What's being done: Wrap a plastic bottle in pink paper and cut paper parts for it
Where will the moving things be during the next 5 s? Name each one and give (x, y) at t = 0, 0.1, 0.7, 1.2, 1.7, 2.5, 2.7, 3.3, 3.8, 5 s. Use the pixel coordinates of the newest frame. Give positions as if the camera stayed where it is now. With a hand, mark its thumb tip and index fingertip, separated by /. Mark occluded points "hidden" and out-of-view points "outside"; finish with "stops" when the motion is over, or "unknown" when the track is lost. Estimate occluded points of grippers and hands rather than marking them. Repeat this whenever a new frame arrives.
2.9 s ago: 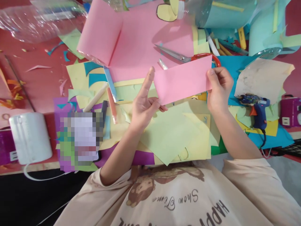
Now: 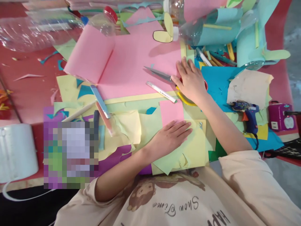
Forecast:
white marker with green end: (162, 92) (162, 92) (162, 92) (162, 92) (159, 94) (161, 96) (161, 96) (161, 96) (161, 96) (171, 102)
light blue marker: (100, 101) (100, 101) (100, 101) (100, 101) (100, 101) (100, 101) (100, 101) (100, 101) (100, 101) (124, 88)
blue paper sheet: (219, 85) (219, 85) (219, 85) (219, 85) (219, 85) (217, 89) (216, 98) (218, 92) (218, 89) (218, 89)
worn beige paper sheet: (249, 89) (249, 89) (249, 89) (249, 89) (249, 89) (261, 90) (266, 94) (271, 89) (250, 90) (250, 90)
left hand: (183, 139)/(191, 130) (184, 139)/(191, 130) (184, 139)/(191, 131) (183, 139)/(191, 131) (184, 139)/(189, 130) (177, 131)/(182, 121) (178, 131)/(183, 121) (178, 131)/(183, 121) (175, 128)/(179, 119) (160, 115)/(162, 99)
right hand: (172, 76)/(175, 64) (172, 77)/(175, 64) (204, 66)/(201, 57) (218, 81)/(211, 75) (172, 99)/(166, 96) (221, 77)/(224, 56) (221, 83)/(215, 82) (224, 96)/(229, 76) (187, 93)/(177, 88) (181, 101)/(175, 100)

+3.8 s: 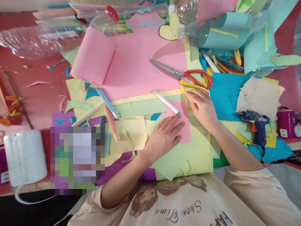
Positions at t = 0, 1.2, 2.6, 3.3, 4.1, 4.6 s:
white marker with green end: (166, 102) (175, 108) (200, 114) (193, 119) (191, 115) (193, 116)
light blue marker: (108, 104) (131, 98) stops
left hand: (179, 135)/(183, 125) (165, 121)/(167, 106) (146, 116)/(147, 98) (181, 146)/(188, 142) (178, 142)/(185, 138) (174, 139)/(182, 134)
right hand: (192, 99)/(181, 93) (186, 109)/(180, 107) (193, 116)/(184, 107) (190, 120)/(178, 109) (195, 113)/(180, 105) (182, 115)/(182, 114)

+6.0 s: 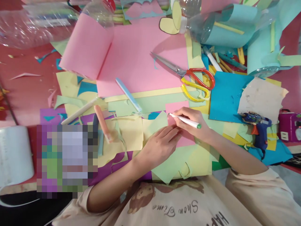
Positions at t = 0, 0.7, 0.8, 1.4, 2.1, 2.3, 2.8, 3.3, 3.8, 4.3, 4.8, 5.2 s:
white marker with green end: (186, 121) (194, 116) (195, 116) (202, 113) (209, 111) (213, 111) (205, 109) (194, 114) (191, 118) (182, 129) (177, 122) (170, 113)
left hand: (174, 139)/(182, 135) (173, 139)/(181, 135) (174, 139)/(182, 135) (174, 139)/(182, 135) (173, 139)/(182, 135) (175, 139)/(182, 135) (138, 115)/(141, 110) (163, 119)/(163, 109) (166, 124)/(169, 119) (169, 133)/(169, 130) (168, 127)/(172, 124) (158, 120)/(160, 118)
right hand: (176, 119)/(175, 121) (183, 112)/(184, 116) (183, 112)/(186, 116) (190, 109)/(196, 116) (197, 111)/(205, 117) (200, 110)/(206, 118) (193, 107)/(190, 105) (193, 109)/(184, 113) (188, 115)/(182, 117) (180, 131)/(181, 131) (191, 116)/(187, 118) (194, 106)/(188, 106)

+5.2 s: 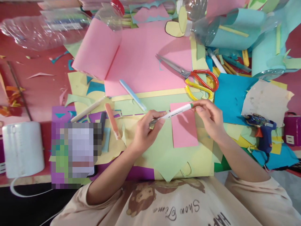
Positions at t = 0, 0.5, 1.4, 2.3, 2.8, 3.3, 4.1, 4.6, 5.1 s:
small pink paper piece: (184, 125) (184, 125) (184, 125) (177, 132) (177, 132) (180, 135) (176, 126) (186, 127) (185, 126)
white marker with green end: (174, 113) (126, 87) (117, 91) stops
red and yellow scissors: (188, 74) (188, 74) (193, 75) (204, 109) (204, 109) (204, 109) (204, 113) (202, 111) (202, 111)
pink-wrapped bottle with red cap: (100, 42) (100, 42) (100, 42) (100, 42) (100, 42) (100, 42) (100, 42) (123, 43) (141, 44)
left hand: (162, 119)/(164, 117) (126, 104)/(128, 88) (174, 132)/(178, 120) (170, 131)/(177, 125) (171, 131)/(177, 120) (177, 142)/(180, 140) (176, 130)/(178, 128) unknown
right hand: (197, 107)/(191, 106) (183, 116)/(180, 103) (200, 88)/(196, 74) (192, 126)/(188, 111) (186, 119)/(184, 116) (188, 117)/(188, 109) (207, 127)/(208, 114) (193, 127)/(193, 127) (192, 126)/(191, 128)

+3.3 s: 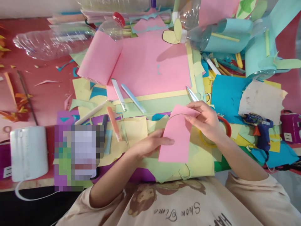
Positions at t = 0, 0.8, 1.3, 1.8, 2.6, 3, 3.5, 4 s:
small pink paper piece: (178, 134) (174, 126) (183, 126) (183, 125) (183, 126) (177, 128) (165, 120) (177, 129)
red and yellow scissors: (199, 104) (201, 113) (199, 110) stops
pink-wrapped bottle with red cap: (103, 51) (103, 51) (124, 51) (140, 51) (147, 68) (147, 68) (150, 65) (155, 68)
left hand: (176, 141)/(179, 140) (174, 130)/(177, 128) unknown
right hand: (186, 117)/(185, 109) (205, 126)/(205, 114) (191, 126)/(191, 127) (190, 126)/(190, 128) (190, 125)/(195, 129) (188, 122)/(188, 125) (171, 73)/(164, 45) (189, 114)/(188, 107)

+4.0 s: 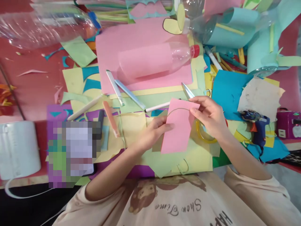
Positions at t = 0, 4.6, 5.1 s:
small pink paper piece: (179, 126) (164, 129) (164, 126)
red and yellow scissors: (197, 104) (206, 135) (205, 134)
left hand: (174, 125)/(176, 125) (167, 121)/(166, 123) (162, 116)/(165, 122)
right hand: (190, 111)/(189, 103) (220, 148)/(203, 145) (222, 148)/(201, 142)

